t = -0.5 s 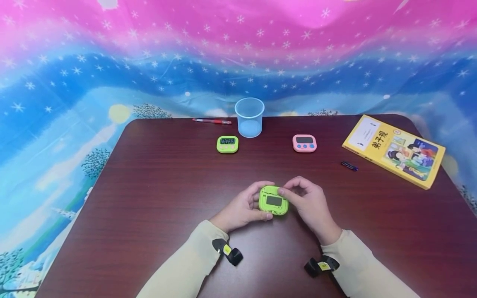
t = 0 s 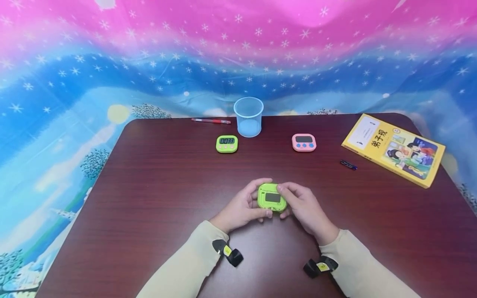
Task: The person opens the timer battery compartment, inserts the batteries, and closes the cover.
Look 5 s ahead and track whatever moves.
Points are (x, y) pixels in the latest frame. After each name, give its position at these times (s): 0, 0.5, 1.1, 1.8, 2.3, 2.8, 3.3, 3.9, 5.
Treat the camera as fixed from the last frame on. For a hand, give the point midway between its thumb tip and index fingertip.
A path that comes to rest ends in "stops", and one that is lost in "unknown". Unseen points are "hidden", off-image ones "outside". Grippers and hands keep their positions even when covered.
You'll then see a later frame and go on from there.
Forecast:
green digital timer: (272, 198) (265, 193) (265, 195) (268, 194) (272, 187) (266, 192) (266, 190) (267, 187) (265, 160)
left hand: (274, 197) (265, 181) (265, 185) (268, 184) (264, 184) (264, 193) (264, 190) (264, 188) (261, 162)
right hand: (278, 188) (272, 184) (271, 187) (275, 187) (278, 189) (274, 197) (273, 191) (276, 188) (275, 162)

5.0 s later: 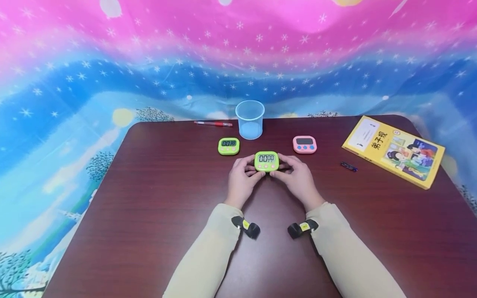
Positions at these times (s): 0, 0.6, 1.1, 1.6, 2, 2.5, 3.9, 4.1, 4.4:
green digital timer: (266, 161) (266, 151) (265, 146) stops
left hand: (262, 164) (261, 153) (260, 147) (260, 147) (260, 149) (265, 145) (299, 151) (299, 151) (295, 152)
right hand: (276, 163) (277, 150) (277, 144) (277, 144) (280, 146) (285, 145) (312, 143) (314, 144) (310, 150)

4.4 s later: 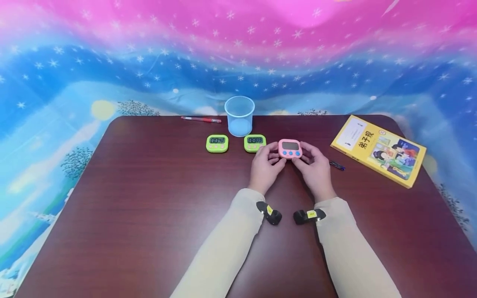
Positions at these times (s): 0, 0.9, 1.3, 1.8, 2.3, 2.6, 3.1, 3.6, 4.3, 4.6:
pink digital timer: (290, 149) (262, 175) (256, 182) (257, 184) (258, 192) stops
left hand: (285, 151) (257, 175) (252, 182) (255, 187) (261, 195) (261, 196) (261, 194) (260, 194) (260, 192) (257, 192)
right hand: (300, 149) (273, 177) (267, 184) (266, 185) (260, 191) stops

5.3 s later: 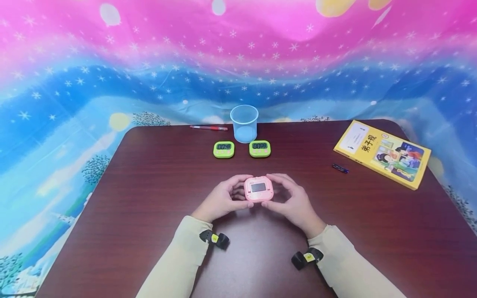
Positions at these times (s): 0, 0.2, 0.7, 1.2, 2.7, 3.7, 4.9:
pink digital timer: (259, 189) (258, 186) (261, 183) (265, 184) (270, 190) (267, 195) (270, 192)
pink battery cover: (260, 196) (260, 194) (268, 187) (273, 184) (271, 181) (267, 187) (268, 162)
left hand: (256, 192) (256, 191) (261, 190) (264, 192) (268, 192) (267, 184) (272, 193)
right hand: (266, 190) (267, 188) (272, 182) (276, 181) (274, 180) (271, 188) (291, 177)

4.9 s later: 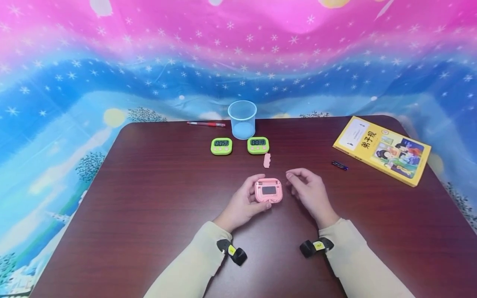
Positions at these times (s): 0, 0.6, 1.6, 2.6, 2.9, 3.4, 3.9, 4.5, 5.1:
black AAA battery: (339, 166) hidden (338, 165) (326, 159) (315, 161) (288, 172) (272, 184) (267, 183) (268, 189)
right hand: (290, 174) (324, 160) (347, 164) (332, 160) (319, 162) (293, 174) (279, 187) (278, 184) (279, 190)

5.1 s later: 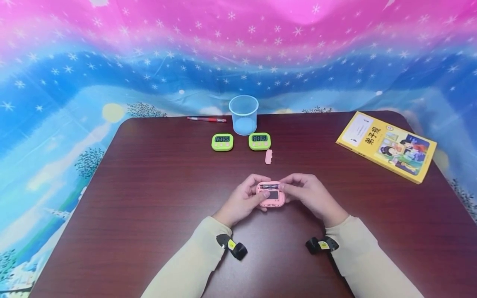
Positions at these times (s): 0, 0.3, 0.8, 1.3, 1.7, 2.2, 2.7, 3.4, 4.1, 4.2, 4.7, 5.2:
pink battery cover: (268, 156) (268, 156) (268, 156) (268, 156) (268, 157) (268, 155) (274, 161) (274, 174) (268, 179) (267, 179) (263, 180) (261, 182)
right hand: (281, 187) (281, 186) (282, 171) (276, 161) (273, 155) (271, 160) (277, 161) (281, 172) (273, 176) (273, 175) (270, 176) (267, 178)

